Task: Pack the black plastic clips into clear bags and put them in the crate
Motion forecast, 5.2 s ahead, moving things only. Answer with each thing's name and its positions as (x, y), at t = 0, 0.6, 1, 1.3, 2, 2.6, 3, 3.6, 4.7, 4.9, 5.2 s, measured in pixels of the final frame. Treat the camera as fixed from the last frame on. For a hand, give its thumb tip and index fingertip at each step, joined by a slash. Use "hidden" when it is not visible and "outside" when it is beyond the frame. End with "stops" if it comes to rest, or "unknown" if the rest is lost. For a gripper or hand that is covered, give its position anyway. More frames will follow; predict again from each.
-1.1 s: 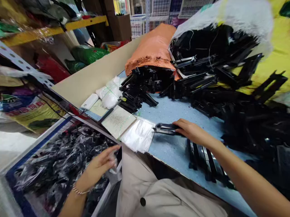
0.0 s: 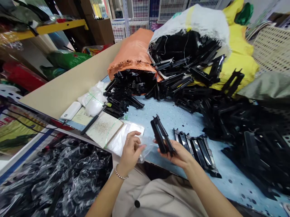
black plastic clip: (162, 136) (161, 151) (146, 144) (91, 193) hidden hidden hidden hidden hidden hidden hidden
black plastic clip: (183, 142) (183, 142) (183, 142) (181, 147) (174, 147) (128, 134) (142, 133) (134, 142) hidden hidden hidden
black plastic clip: (196, 153) (196, 153) (196, 153) (196, 153) (196, 153) (196, 153) (196, 153) (196, 153) (176, 148) (165, 136) (133, 123)
clear plastic bag: (145, 149) (143, 138) (145, 141) (88, 186) hidden hidden hidden hidden hidden hidden hidden
clear plastic bag: hidden hidden hidden hidden (131, 139) (125, 145) (129, 140) (132, 138) hidden hidden hidden
clear plastic bag: hidden hidden hidden hidden hidden hidden hidden hidden (133, 134) (132, 136) (131, 144)
left hand: (142, 146)/(143, 143) (141, 142)/(143, 126) (151, 169)/(161, 150) (95, 201)/(103, 193) (126, 139)/(123, 142) (118, 138)/(116, 139) (120, 138)/(123, 132) (130, 153)/(140, 139) (136, 132)/(133, 135) (130, 132)/(127, 135) (132, 135)/(126, 134)
right hand: (162, 143)/(157, 142) (165, 161)/(164, 164) (151, 153)/(150, 154) (177, 147)/(175, 145) (180, 151)/(178, 145) (129, 139)/(130, 140) (144, 141)/(142, 143) (137, 146)/(136, 149) (184, 152)/(182, 151) (168, 144)/(164, 145) (134, 132)/(133, 133)

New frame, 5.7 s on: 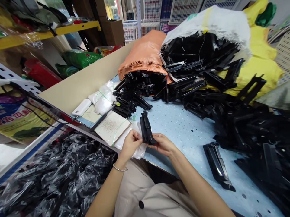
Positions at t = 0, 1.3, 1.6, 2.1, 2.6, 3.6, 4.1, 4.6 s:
black plastic clip: (147, 128) (152, 132) (157, 131) (156, 132) (157, 133) (160, 149) (102, 190) hidden
black plastic clip: (218, 166) (218, 166) (218, 166) (218, 166) (218, 166) (218, 166) (218, 166) (196, 157)
clear plastic bag: (138, 143) (139, 143) (140, 140) (141, 140) (141, 140) (142, 136) (95, 180) hidden
left hand: (144, 140)/(135, 138) (143, 138)/(139, 140) (133, 137)/(138, 137) (135, 137)/(140, 136) (133, 135)/(134, 136) (143, 149)/(152, 136) (91, 202)/(107, 195) (133, 151)/(135, 135)
right hand: (150, 138)/(147, 138) (154, 142)/(152, 139) (159, 140)/(156, 138) (157, 141)/(155, 139) (159, 142)/(157, 140) (163, 160)/(159, 158) (165, 169)/(158, 161) (202, 154)/(197, 151)

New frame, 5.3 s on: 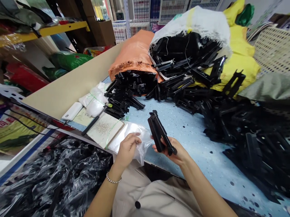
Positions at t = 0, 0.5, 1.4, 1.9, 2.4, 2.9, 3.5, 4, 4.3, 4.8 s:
black plastic clip: (161, 133) (172, 142) (91, 196) hidden hidden hidden hidden hidden hidden hidden
black plastic clip: (137, 103) (137, 103) (137, 103) (137, 103) (137, 103) (135, 103) (167, 145) (173, 146) (167, 146) hidden
black plastic clip: hidden hidden hidden hidden hidden hidden hidden hidden (220, 112) (171, 141)
clear plastic bag: (142, 145) (145, 143) (89, 189) hidden hidden hidden hidden hidden hidden hidden
left hand: (136, 142)/(142, 144) (138, 142)/(143, 133) (76, 206)/(90, 195) (125, 133)/(122, 119) (112, 135)/(116, 123) (117, 140)/(121, 129) (169, 135)/(170, 135) (175, 137)/(168, 134) (160, 137)/(156, 129) (176, 131)/(175, 130)
right hand: (160, 140)/(155, 140) (167, 149)/(160, 151) (160, 128)/(156, 125) (138, 130)/(134, 129) (122, 147)/(119, 139) (139, 105)/(139, 104) (173, 124)/(172, 128) (180, 148)/(177, 153) (226, 113)/(219, 105) (188, 142)/(181, 136)

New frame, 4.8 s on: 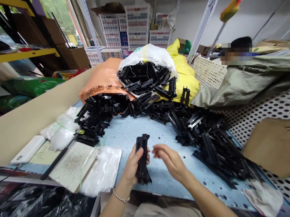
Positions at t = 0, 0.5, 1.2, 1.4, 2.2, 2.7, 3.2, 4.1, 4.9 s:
black plastic clip: (143, 159) (136, 159) hidden hidden hidden (120, 170) (121, 164) (123, 154) (142, 159)
black plastic clip: hidden hidden (149, 156) (148, 159) (163, 158) stops
black plastic clip: hidden hidden hidden hidden (142, 163) (140, 149) (150, 151) (154, 140) (154, 140)
left hand: (145, 149)/(146, 146) (136, 153)/(130, 147) (140, 149)/(148, 146) (144, 150)/(149, 148) (141, 150)/(138, 147) (118, 158)/(117, 155) (143, 150)/(136, 138) (123, 148)/(119, 141) (148, 154)/(149, 145)
right hand: (156, 157)/(150, 152) (137, 175)/(139, 175) (152, 140)/(146, 137) (151, 142)/(151, 135) (145, 141)/(146, 146) (139, 147)/(138, 146) (151, 139)/(148, 135) (155, 140)/(156, 142) (151, 147)/(151, 145)

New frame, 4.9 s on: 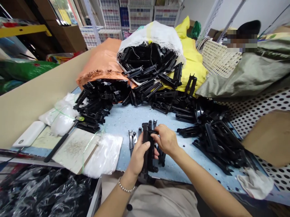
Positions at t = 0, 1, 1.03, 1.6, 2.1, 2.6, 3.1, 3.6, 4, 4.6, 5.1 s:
black plastic clip: (133, 142) (133, 142) (133, 142) (133, 142) (133, 142) (133, 142) (133, 142) (133, 142) (133, 142) (133, 142) (139, 144)
black plastic clip: (147, 152) (132, 144) (132, 144) (132, 147) (129, 151) (128, 140) (131, 138) (133, 136) (136, 154) (123, 149) outside
clear plastic bag: hidden hidden hidden hidden (107, 150) (109, 154) (114, 153) (122, 150) (121, 142) (122, 147) outside
left hand: (150, 142)/(150, 133) (130, 139)/(125, 132) (130, 139)/(126, 132) (126, 139)/(125, 133) (107, 151)/(102, 145) (101, 147)/(108, 150) (107, 147)/(110, 148) (115, 151)/(123, 150) (120, 148)/(119, 132) (126, 169)/(129, 150) outside
right hand: (152, 135)/(152, 133) (187, 132)/(181, 126) (186, 132)/(181, 125) (147, 149)/(143, 143) (135, 164)/(130, 164) (134, 156)/(126, 153) (137, 151)/(131, 148) (139, 147)/(135, 144) (147, 163)/(144, 167) (128, 173)/(125, 150) (144, 153)/(147, 149)

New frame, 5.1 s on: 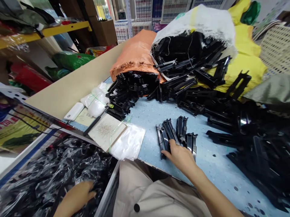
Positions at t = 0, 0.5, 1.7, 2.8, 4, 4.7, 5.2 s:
black plastic clip: (171, 132) (171, 132) (171, 132) (169, 131) (150, 134) (147, 137) (155, 133)
black plastic clip: (163, 140) (161, 147) (146, 152) (89, 185) hidden hidden hidden
clear plastic bag: hidden (131, 142) (134, 140) (89, 183) hidden hidden hidden
left hand: (91, 193)/(92, 196) (128, 141)/(125, 144) (132, 146)/(137, 133) (86, 189)/(91, 179) (131, 139)/(128, 139) (142, 144)/(135, 146) (128, 142)/(133, 143)
right hand: (166, 151)/(170, 147) (166, 154)/(165, 150) (152, 161)/(151, 161) (170, 134)/(162, 128) (150, 141)/(149, 141) (150, 143)/(147, 145) (154, 140)/(151, 138)

